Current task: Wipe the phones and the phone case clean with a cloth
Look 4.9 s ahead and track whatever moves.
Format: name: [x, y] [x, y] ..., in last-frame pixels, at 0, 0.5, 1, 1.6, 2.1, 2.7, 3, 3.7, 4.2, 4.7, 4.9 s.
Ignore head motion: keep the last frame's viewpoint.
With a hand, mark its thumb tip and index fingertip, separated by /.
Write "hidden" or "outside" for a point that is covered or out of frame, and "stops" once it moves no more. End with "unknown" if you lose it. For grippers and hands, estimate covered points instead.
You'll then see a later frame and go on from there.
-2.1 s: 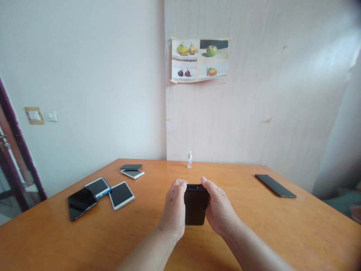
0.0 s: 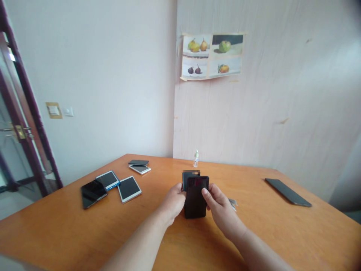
black smartphone: [196, 198] [204, 193] [204, 196] [206, 193] [192, 192] [198, 198] [202, 201] [207, 201] [202, 207] stops
black phone case: [190, 183] [178, 192] [174, 194] [163, 191] stops
small grey cloth: [233, 203] [233, 203] [233, 203] [233, 203] [233, 203] [233, 203] [233, 203] [233, 203] [227, 203] [204, 196] [204, 193]
left hand: [192, 193]/[194, 189] [176, 187]/[176, 181] [178, 183]/[173, 179] [213, 220]/[200, 184] [195, 208]/[190, 188] [193, 212]/[194, 193] [195, 214]/[196, 193] [206, 210]/[200, 198] [196, 195]/[194, 194] [202, 196]/[204, 200] [194, 190]/[197, 189]
right hand: [204, 190]/[201, 194] [213, 184]/[212, 191] [212, 185]/[211, 192] [210, 187]/[210, 192] [215, 185]/[215, 186] [235, 175]/[234, 178] [231, 178]/[229, 181] [228, 184]/[231, 189] [224, 200]/[228, 201] [207, 197]/[209, 198] [213, 190]/[215, 192]

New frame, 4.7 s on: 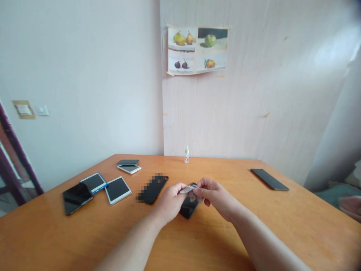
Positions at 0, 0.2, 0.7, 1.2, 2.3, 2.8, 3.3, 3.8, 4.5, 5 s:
black smartphone: [190, 202] [190, 202] [190, 202] [190, 202] [190, 202] [192, 199] [192, 198] [192, 198] [196, 194] [195, 195]
small grey cloth: [190, 190] [189, 188] [181, 184] [195, 187] [192, 188] [204, 184] [204, 189] [201, 191] [176, 200] [175, 199]
left hand: [192, 191]/[194, 194] [184, 186]/[187, 185] [175, 177]/[179, 178] [179, 183]/[179, 180] [188, 186]/[188, 188] [192, 211]/[182, 189] [191, 214]/[186, 189] [183, 185]/[177, 182] [188, 213]/[182, 190] [188, 212]/[180, 188]
right hand: [196, 191]/[199, 192] [201, 184]/[204, 186] [205, 181]/[206, 183] [200, 185]/[200, 186] [192, 191]/[187, 187] [206, 184]/[204, 184] [208, 188]/[206, 188] [205, 191]/[203, 192] [187, 212]/[180, 203] [186, 208]/[181, 200]

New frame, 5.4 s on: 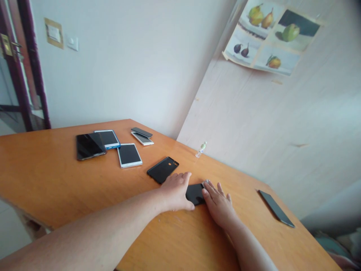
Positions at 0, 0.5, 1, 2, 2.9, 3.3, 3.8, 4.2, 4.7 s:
small grey cloth: [205, 184] [203, 184] [206, 185] [217, 198] [191, 203] [202, 192] [202, 188] [206, 185] [210, 185]
left hand: [194, 209]/[192, 175] [191, 206]/[191, 172] [193, 208]/[190, 171] [191, 207]/[191, 176] [184, 191]/[188, 175] [184, 181]/[187, 172] [187, 175]/[185, 168] [191, 172]/[183, 165] [194, 172]/[184, 165]
right hand: [203, 192]/[202, 184] [201, 192]/[199, 184] [204, 193]/[203, 185] [216, 206]/[212, 195] [198, 220]/[190, 198] [199, 208]/[199, 191] [198, 199]/[200, 186] [200, 191]/[202, 184] [204, 190]/[206, 183]

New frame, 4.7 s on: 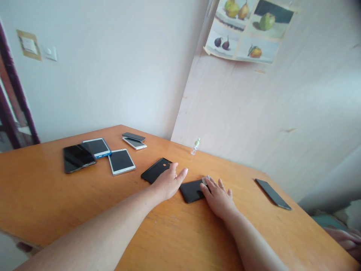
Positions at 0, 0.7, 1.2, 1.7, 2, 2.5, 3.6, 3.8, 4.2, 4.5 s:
small grey cloth: [206, 181] [203, 182] [211, 186] [205, 191] [193, 196] [206, 189] [200, 181] [185, 185] [191, 185] [205, 179]
right hand: [200, 186]/[203, 179] [198, 191]/[200, 181] [203, 196]/[206, 185] [199, 206]/[202, 190] [192, 220]/[192, 193] [199, 204]/[201, 188] [194, 191]/[196, 181] [187, 197]/[186, 182] [190, 198]/[190, 182] [199, 187]/[201, 177]

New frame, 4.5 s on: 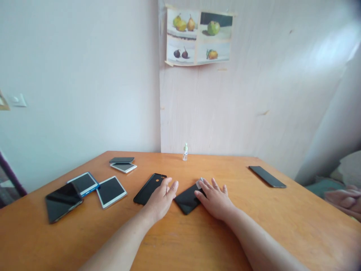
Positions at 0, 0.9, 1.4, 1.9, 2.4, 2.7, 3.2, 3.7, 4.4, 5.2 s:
black smartphone: [191, 198] [191, 198] [191, 198] [191, 198] [191, 198] [191, 198] [201, 200] [211, 202] [224, 202] [224, 202]
small grey cloth: [200, 184] [182, 198] [181, 208] [199, 196] [197, 196] [205, 192] [208, 192] [208, 192] [207, 207] [213, 213]
left hand: [178, 183]/[173, 180] [178, 186]/[174, 182] [179, 186]/[177, 185] [182, 187]/[181, 195] [185, 192]/[185, 193] [194, 209]/[193, 202] [196, 215]/[195, 206] [202, 220]/[204, 206] [232, 255]/[224, 214] [239, 261]/[228, 218]
right hand: [195, 194]/[197, 182] [184, 218]/[181, 195] [179, 244]/[178, 203] [191, 220]/[194, 198] [198, 193]/[195, 200] [211, 180]/[211, 181] [223, 178]/[220, 183] [222, 179]/[223, 185] [218, 180]/[218, 184] [217, 180]/[218, 184]

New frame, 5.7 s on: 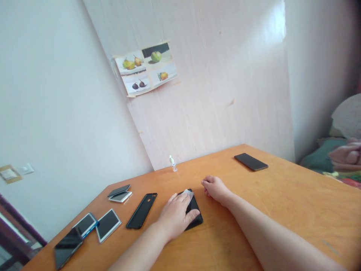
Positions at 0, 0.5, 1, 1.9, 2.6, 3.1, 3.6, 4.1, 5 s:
small grey cloth: [188, 196] [181, 194] [187, 211] [193, 200] [191, 196] [183, 194] [186, 194] [184, 196] [188, 192]
left hand: [200, 213]/[194, 198] [190, 206]/[186, 193] [195, 236]/[192, 211] [198, 222]/[197, 200] [195, 217]/[194, 196] [190, 209]/[187, 193] [193, 212]/[191, 194] [191, 214]/[189, 195] [192, 209]/[190, 192]

